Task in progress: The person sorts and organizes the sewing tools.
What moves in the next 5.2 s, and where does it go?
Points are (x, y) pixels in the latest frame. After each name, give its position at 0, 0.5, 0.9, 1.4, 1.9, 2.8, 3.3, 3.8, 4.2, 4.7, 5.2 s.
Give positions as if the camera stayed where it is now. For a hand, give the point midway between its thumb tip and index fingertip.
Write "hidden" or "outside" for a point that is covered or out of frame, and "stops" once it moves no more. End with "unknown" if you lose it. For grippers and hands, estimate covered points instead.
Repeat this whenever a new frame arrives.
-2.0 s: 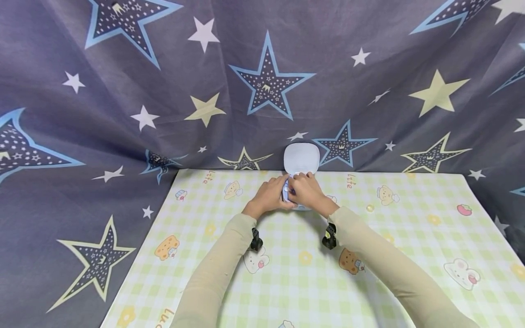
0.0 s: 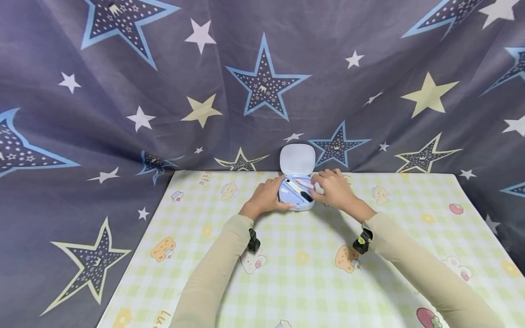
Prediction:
small gold thimble ring: hidden hidden hidden hidden hidden (355, 203) (342, 198) (319, 191) (303, 191) (294, 192) hidden
right hand: (305, 187) (331, 194) (347, 201) (356, 205) (359, 207) (351, 204) (333, 198) (310, 193) (294, 192) (285, 193) (282, 195)

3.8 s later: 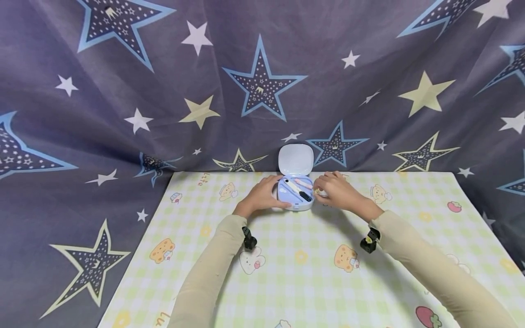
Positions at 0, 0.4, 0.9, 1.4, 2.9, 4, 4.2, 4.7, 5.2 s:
small gold thimble ring: (317, 191) (301, 191) (292, 192) hidden hidden (286, 196) stops
left hand: (279, 190) (279, 190) (279, 190) (279, 190) (279, 190) (272, 156) stops
right hand: (308, 193) (293, 192) (284, 193) (280, 195) (277, 193) (312, 146) (313, 151) (308, 158) (309, 156)

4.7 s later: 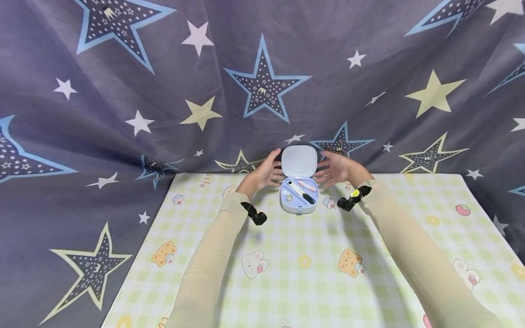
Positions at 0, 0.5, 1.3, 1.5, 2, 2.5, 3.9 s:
light blue sewing kit box with hinged lid: (299, 180) (299, 181) (300, 184) (299, 186) (300, 189) stops
left hand: (274, 157) (275, 158) (276, 163) (277, 164) (280, 168) (280, 175) (281, 189)
right hand: (311, 159) (312, 158) (310, 163) (310, 165) (308, 169) (307, 177) (305, 190)

